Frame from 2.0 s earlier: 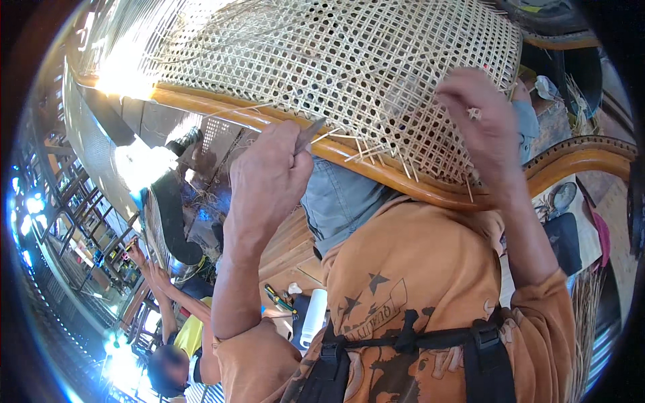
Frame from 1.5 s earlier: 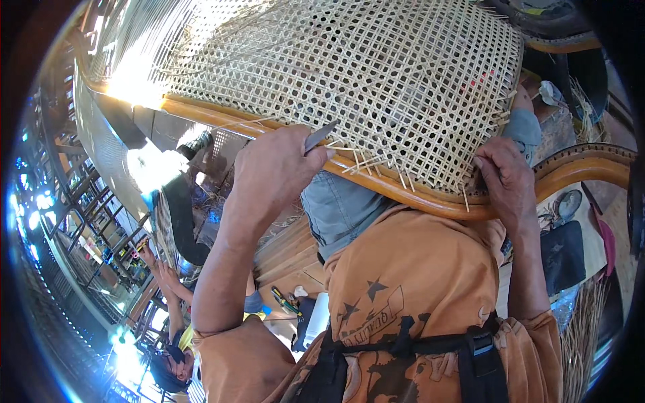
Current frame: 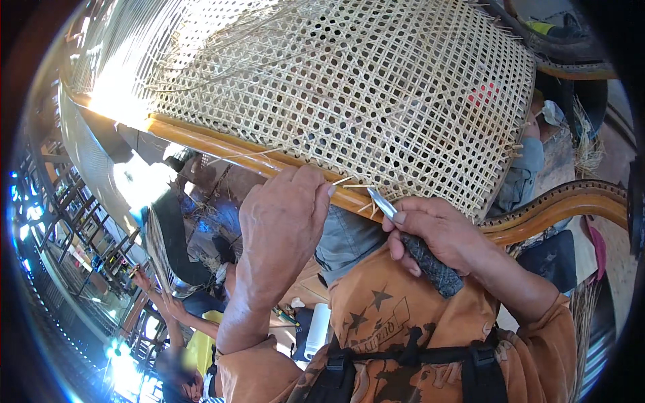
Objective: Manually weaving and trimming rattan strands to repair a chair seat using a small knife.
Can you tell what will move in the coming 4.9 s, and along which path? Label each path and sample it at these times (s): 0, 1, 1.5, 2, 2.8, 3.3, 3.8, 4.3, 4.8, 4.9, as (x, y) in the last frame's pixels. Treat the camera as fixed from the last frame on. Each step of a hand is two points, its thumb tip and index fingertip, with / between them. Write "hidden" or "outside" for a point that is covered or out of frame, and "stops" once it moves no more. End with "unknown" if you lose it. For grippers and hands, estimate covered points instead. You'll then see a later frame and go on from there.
small knife with dark wrapped handle: (413, 242) (407, 227) (376, 251) (336, 226) (311, 228) (310, 188) (329, 174) (337, 185) (349, 198) (347, 202)
left hand: (326, 189)/(313, 187) (337, 182)/(325, 182) (396, 259)/(385, 225) (352, 225)/(346, 210) (328, 227)/(331, 224) (328, 173)/(328, 165) (336, 182)/(327, 174) (347, 190)/(328, 183) (350, 206)/(333, 200) (347, 210)/(333, 204)
right hand: (398, 215)/(389, 233) (398, 197)/(384, 210) (383, 253)/(381, 240) (376, 171)/(379, 166) (382, 162)/(382, 154) (377, 172)/(377, 164) (424, 163)/(423, 152) (414, 172)/(414, 161) (409, 187)/(408, 180) (406, 187)/(404, 177)

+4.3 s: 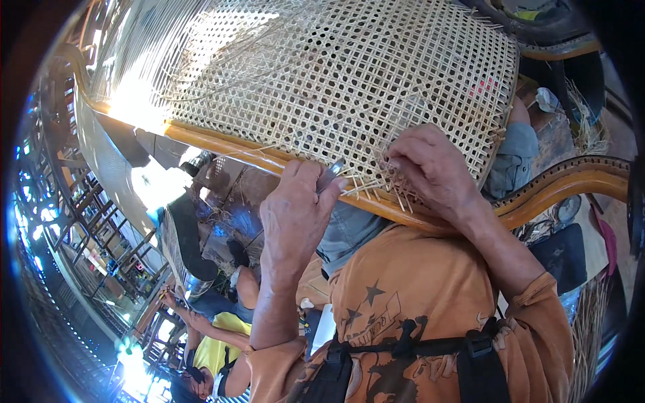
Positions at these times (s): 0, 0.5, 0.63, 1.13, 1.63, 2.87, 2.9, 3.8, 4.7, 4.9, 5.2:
small knife with dark wrapped handle: (326, 178) (339, 191) (338, 194) (334, 200) (303, 186) (282, 179) (274, 183) (274, 216) (240, 155) (239, 159) (230, 168)
long thin rattan strand: hidden hidden hidden hidden hidden (377, 132) (374, 131) (381, 171) (385, 97) (388, 100) (382, 104)
left hand: (335, 182)/(318, 176) (339, 197)/(325, 193) (337, 201)/(325, 196) (340, 201)/(331, 205) (319, 179)/(311, 194) (296, 167)/(281, 150) (284, 169)/(265, 153) (296, 226)/(291, 224) (253, 157)/(244, 157) (254, 162)/(244, 168) (248, 170)/(240, 180)
right hand: (396, 163)/(394, 152) (393, 178)/(392, 171) (392, 178)/(387, 168) (403, 175)/(403, 167) (462, 220)/(463, 213) (468, 126)/(463, 120) (474, 118)/(468, 115) (482, 120)/(484, 116) (521, 54)/(521, 50) (523, 61)/(518, 56) (521, 59)/(516, 54)

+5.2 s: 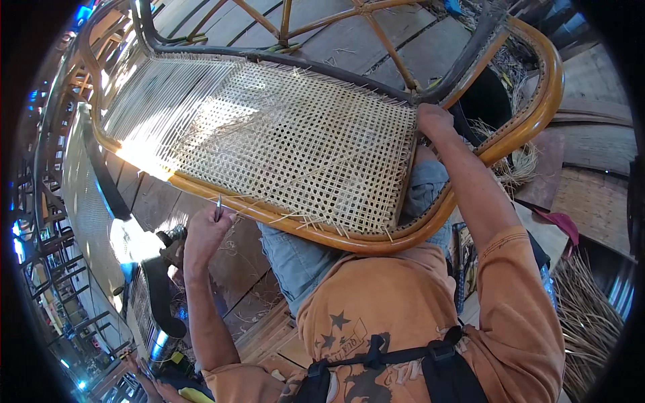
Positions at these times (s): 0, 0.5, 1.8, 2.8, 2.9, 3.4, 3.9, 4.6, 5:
small knife with dark wrapped handle: (217, 213) (214, 193) (226, 186) (377, 130) (380, 141) (364, 137) (377, 141) (363, 136) (336, 136)
long thin rattan strand: (324, 168) (321, 158) hidden hidden hidden (406, 144) (397, 145) (398, 148) (386, 143)
left hand: (230, 216)/(222, 224) (224, 195)/(216, 203) (246, 180)/(246, 183) (375, 131)/(365, 133) (373, 142)/(367, 143) (379, 134)/(373, 137) (386, 143)/(374, 141) (387, 143)/(376, 141) (371, 140)/(346, 142)
right hand: (424, 117)/(422, 116) (426, 113)/(427, 113) (418, 92)/(419, 79) (537, 135)/(535, 130) (508, 140)/(502, 132) (416, 146)/(417, 150) (407, 145)/(409, 149) (409, 145)/(408, 148) (404, 131)/(407, 130)

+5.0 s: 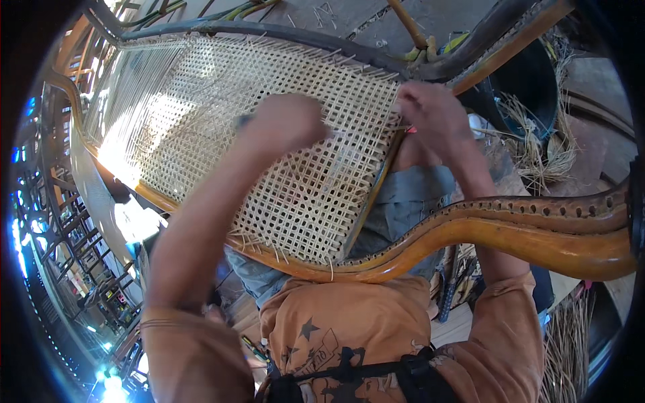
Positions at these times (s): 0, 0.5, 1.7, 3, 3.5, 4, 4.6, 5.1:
small knife with dark wrapped handle: (287, 128) (321, 129) (319, 126) (322, 137) (302, 156) (299, 147) (309, 143) (304, 143)
long thin rattan strand: (363, 131) (376, 131) (368, 125) (374, 135) (338, 146) (360, 138) (364, 143) (359, 144)
left hand: (336, 130)/(304, 133) (351, 128)/(337, 127) (362, 127)/(342, 124) (347, 141)/(341, 138) (297, 160)/(282, 165) (327, 139)/(312, 144) (333, 144)/(330, 147) (331, 145)/(328, 143)
right hand: (392, 114)/(400, 109) (387, 130)/(396, 134) (385, 129)/(383, 118) (382, 132)/(390, 135) (374, 136)/(373, 132) (369, 135)/(377, 137) (376, 139)/(381, 143) (367, 141)/(376, 139)

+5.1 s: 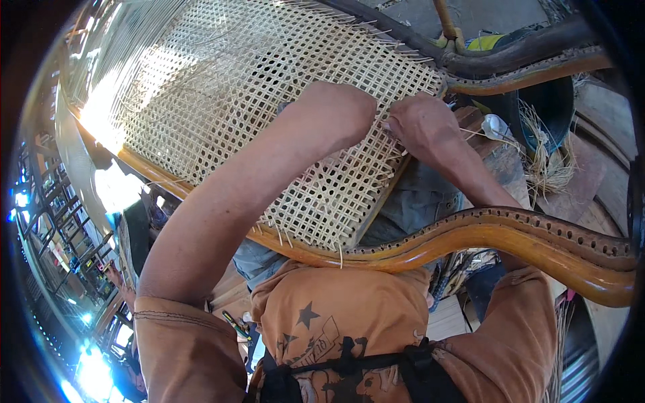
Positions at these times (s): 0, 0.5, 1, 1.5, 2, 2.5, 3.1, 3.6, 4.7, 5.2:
small knife with dark wrapped handle: (322, 114) (324, 107) (304, 132) (327, 141) (358, 126) (233, 171) (168, 204) (152, 201) (165, 223) (183, 225)
long thin rattan strand: (383, 124) (378, 122) (349, 127) (390, 128) (398, 126) (351, 141) (328, 141) (312, 143) (289, 166) (258, 158)
left hand: (354, 120)/(349, 117) (359, 117)/(351, 108) (307, 130)/(270, 144) (331, 148)/(312, 150) (358, 143)/(347, 151) (243, 181)/(234, 183) (178, 206)/(170, 216) (154, 197)/(153, 209) (148, 193)/(157, 195) (162, 195)/(166, 192)
right hand: (391, 122)/(399, 121) (390, 119)/(396, 116) (389, 116)/(391, 108) (433, 123)/(438, 123) (432, 114)/(441, 113) (450, 111)/(452, 108) (437, 117)/(439, 113) (454, 111)/(454, 110) (455, 267)/(464, 267) (438, 262)/(443, 254)

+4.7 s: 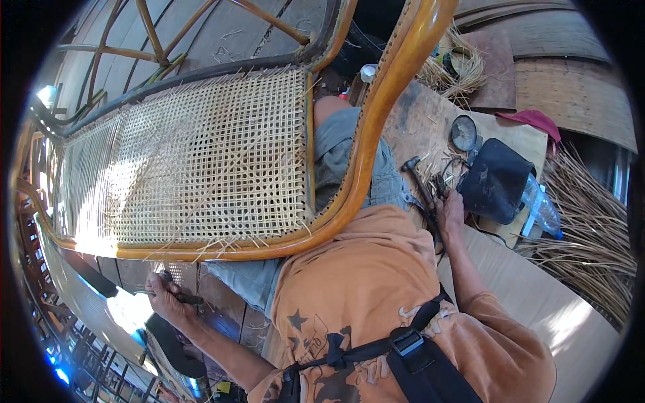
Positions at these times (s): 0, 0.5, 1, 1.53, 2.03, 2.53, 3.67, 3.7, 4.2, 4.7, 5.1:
small knife with dark wrapped handle: (173, 296) (188, 291) (155, 277) (158, 262) (159, 266) (166, 275) (173, 295) (173, 292) (178, 274) (246, 145) (261, 147)
long-handled pliers with loop strap: (439, 193) (435, 194) (299, 261) (208, 286) (199, 285) (209, 304) (157, 294) (154, 304) (439, 199) (436, 208) (436, 208)
long thin rattan strand: (237, 196) (212, 200) (196, 207) (196, 204) (200, 200) (205, 205) hidden hidden hidden hidden hidden
left hand: (149, 275)/(157, 276) (161, 271)/(164, 270) (152, 268)/(144, 266) (161, 253)/(168, 258) (163, 256)/(170, 260) (172, 271)/(181, 275) (170, 277)/(179, 279) (172, 277)/(181, 280) (176, 253)/(176, 248) (261, 126)/(261, 131) (274, 112)/(274, 119)
right hand: (439, 201)/(446, 195) (425, 210)/(425, 202) (339, 205)/(338, 208) (185, 266)/(206, 274) (177, 264)/(195, 276) (192, 283)/(213, 296) (203, 283)/(221, 262) (218, 281)/(232, 252) (427, 204)/(439, 196) (423, 166)/(426, 164) (383, 76)/(381, 74)

